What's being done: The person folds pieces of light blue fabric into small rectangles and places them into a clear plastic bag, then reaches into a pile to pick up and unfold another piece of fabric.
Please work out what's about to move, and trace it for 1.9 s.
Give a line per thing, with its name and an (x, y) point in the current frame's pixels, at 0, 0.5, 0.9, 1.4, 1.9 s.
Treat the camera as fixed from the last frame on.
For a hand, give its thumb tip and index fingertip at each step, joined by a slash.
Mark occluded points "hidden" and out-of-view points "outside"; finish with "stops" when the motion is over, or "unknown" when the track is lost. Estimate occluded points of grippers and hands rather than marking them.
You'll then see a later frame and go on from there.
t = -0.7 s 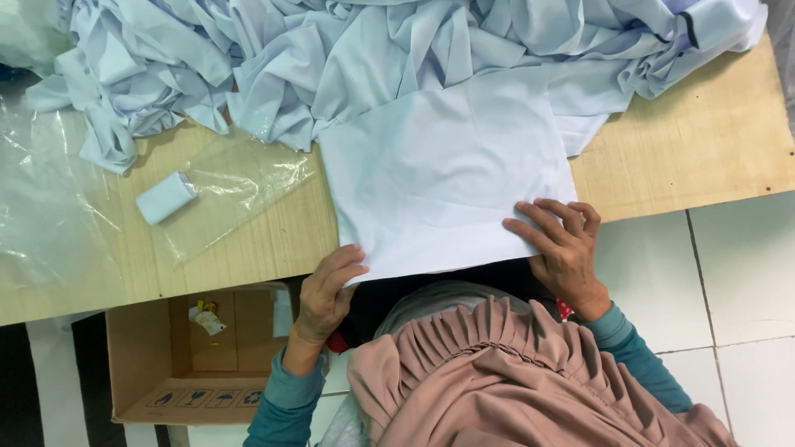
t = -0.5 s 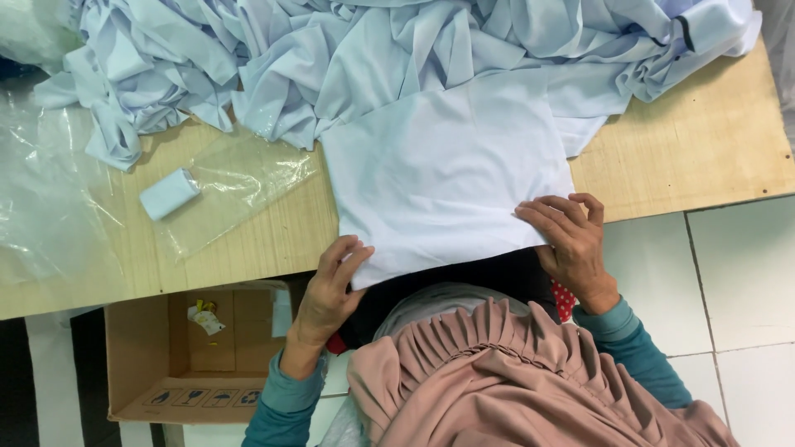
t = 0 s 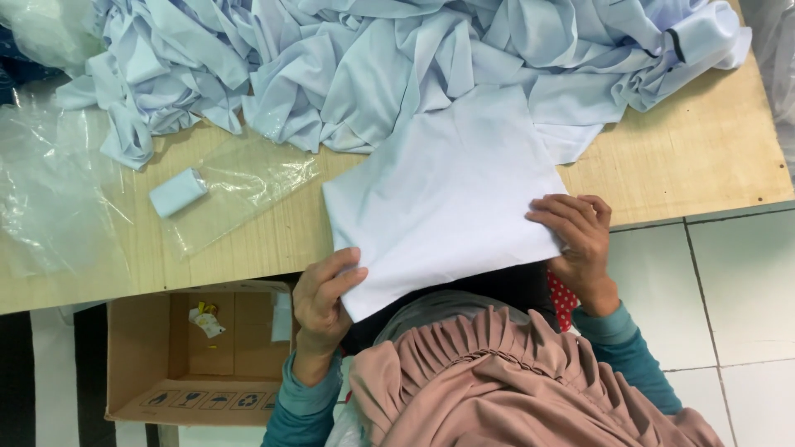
light blue folded fabric: (445, 202) (487, 241) (470, 188) (467, 178) (471, 184)
left hand: (361, 283)/(368, 269) (336, 203)/(328, 238) (358, 158)/(349, 183) (355, 135)/(353, 146) (375, 228)/(372, 221)
right hand: (539, 224)/(527, 217) (614, 174)/(601, 154) (571, 112)/(598, 137) (567, 96)/(583, 115) (580, 170)/(586, 170)

